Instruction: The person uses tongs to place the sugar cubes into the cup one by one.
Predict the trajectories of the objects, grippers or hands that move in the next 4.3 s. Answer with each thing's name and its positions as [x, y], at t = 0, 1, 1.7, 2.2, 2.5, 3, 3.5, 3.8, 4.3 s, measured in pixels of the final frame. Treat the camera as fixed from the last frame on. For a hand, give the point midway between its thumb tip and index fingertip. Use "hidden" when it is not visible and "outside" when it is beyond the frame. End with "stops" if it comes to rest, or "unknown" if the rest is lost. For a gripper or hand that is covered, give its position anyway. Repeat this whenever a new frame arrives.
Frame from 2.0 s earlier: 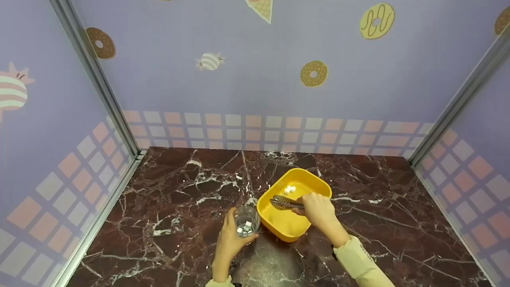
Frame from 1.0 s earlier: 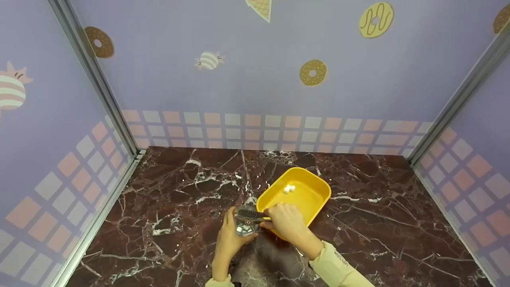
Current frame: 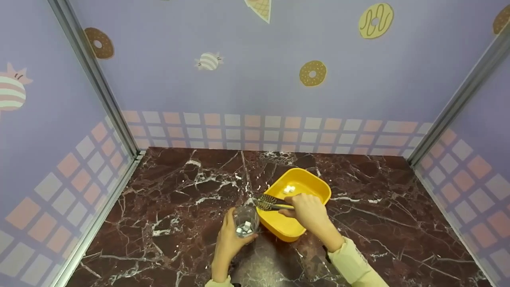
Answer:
metal tongs: [273, 204] [304, 187] [302, 189] [301, 189] [302, 189] [305, 190] [302, 190] [301, 191] [304, 194]
right hand: [282, 207] [309, 186] [305, 188] [304, 188] [306, 190] [310, 190] [307, 191] stops

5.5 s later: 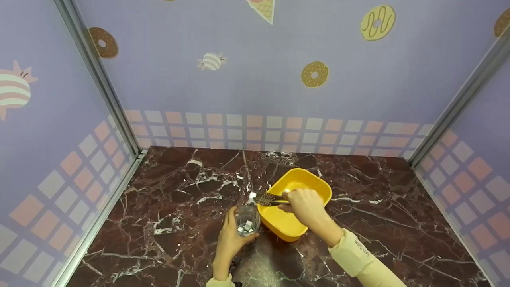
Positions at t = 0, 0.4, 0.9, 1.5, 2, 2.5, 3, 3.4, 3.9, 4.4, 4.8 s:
metal tongs: [273, 200] [263, 210] [265, 212] [289, 199] [303, 191] [301, 189] [297, 192] [296, 192] [298, 193] [299, 193] [289, 194]
white sugar cube: [253, 195] [244, 209] hidden hidden hidden hidden hidden hidden hidden hidden hidden
white sugar cube: [286, 191] [286, 191] [286, 191] [286, 191] [286, 191] [286, 191] [286, 191] [286, 191] [287, 191] [286, 189] [274, 190]
right hand: [281, 203] [274, 213] [275, 214] [295, 202] [307, 193] [304, 190] [300, 191] [300, 192] [302, 192] [303, 193] [294, 196]

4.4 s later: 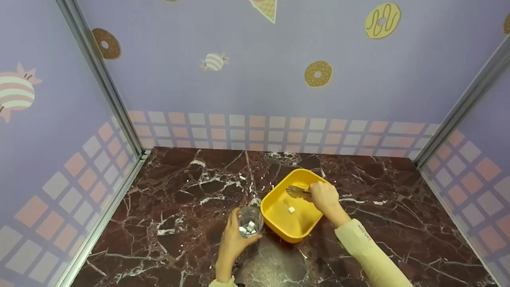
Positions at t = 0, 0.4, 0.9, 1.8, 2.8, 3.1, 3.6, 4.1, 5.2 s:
metal tongs: [302, 194] [292, 195] [276, 203] [269, 209] [304, 203] [305, 205] [301, 210] [303, 209] [286, 198]
white sugar cube: [289, 191] [277, 192] [261, 199] hidden hidden hidden hidden hidden hidden
white sugar cube: [291, 210] [291, 210] [291, 210] [291, 210] [291, 210] [291, 210] [291, 210] [291, 207] [271, 194]
right hand: [306, 194] [297, 197] [285, 206] [280, 213] [308, 206] [309, 206] [307, 209] [307, 208] [291, 201]

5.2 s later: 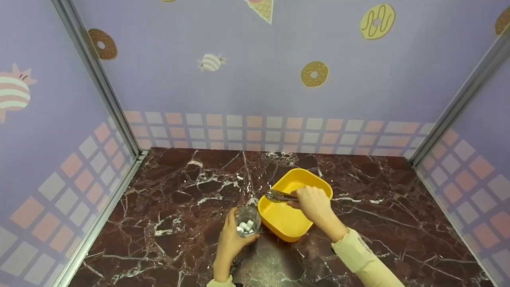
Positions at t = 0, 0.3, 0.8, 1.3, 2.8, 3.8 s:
metal tongs: [284, 198] [267, 205] [259, 214] [262, 214] [286, 252] [287, 260]
white sugar cube: [269, 194] [252, 202] [245, 214] hidden hidden hidden
right hand: [288, 200] [276, 206] [268, 216] [269, 215] [289, 248] [290, 256]

